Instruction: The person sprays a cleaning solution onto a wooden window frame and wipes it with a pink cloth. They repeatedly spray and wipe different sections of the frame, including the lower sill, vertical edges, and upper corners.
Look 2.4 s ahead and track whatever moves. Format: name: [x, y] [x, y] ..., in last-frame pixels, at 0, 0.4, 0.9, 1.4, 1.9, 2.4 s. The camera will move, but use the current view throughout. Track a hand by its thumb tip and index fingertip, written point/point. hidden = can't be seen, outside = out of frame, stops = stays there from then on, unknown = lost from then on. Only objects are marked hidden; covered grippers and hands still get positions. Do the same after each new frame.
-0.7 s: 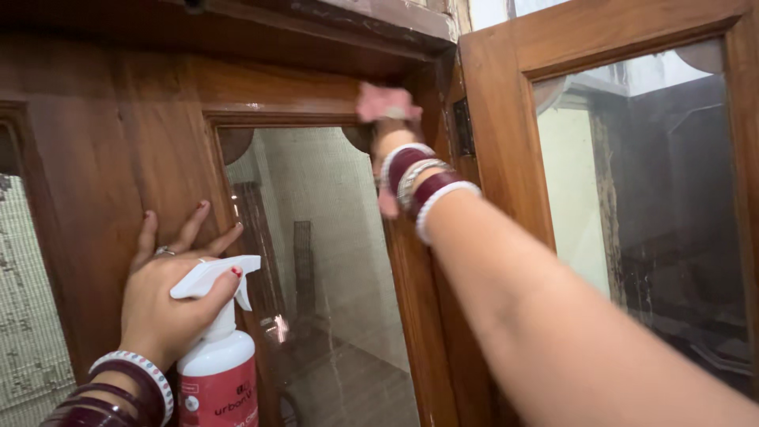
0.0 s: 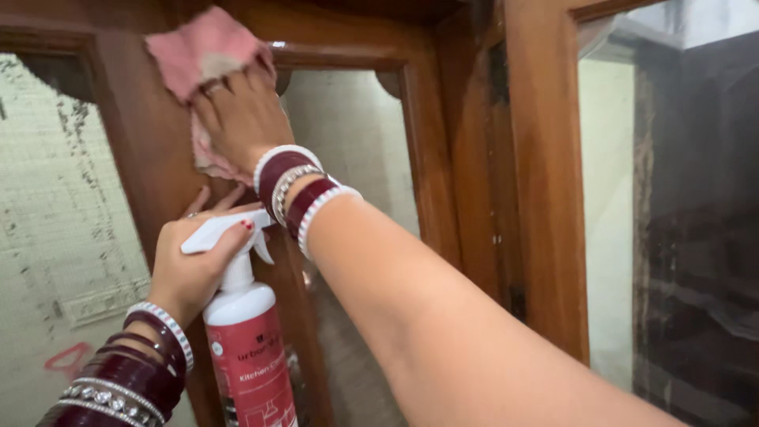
white spray bottle with red label: [247, 338] [228, 336] [290, 370] [322, 345] [268, 354] [287, 341]
pink cloth: [208, 62] [279, 238] [357, 249] [375, 266] [400, 246] [426, 225]
left hand: [247, 226]/[254, 217] [216, 222]/[232, 222] [298, 256]/[308, 266] [321, 234]/[329, 250] [278, 233]/[287, 257] [317, 223]/[320, 251]
right hand: [197, 104]/[200, 93] [262, 269]/[257, 232] [365, 224]/[354, 202] [386, 234]/[369, 225] [413, 201]/[396, 212] [432, 182]/[416, 200]

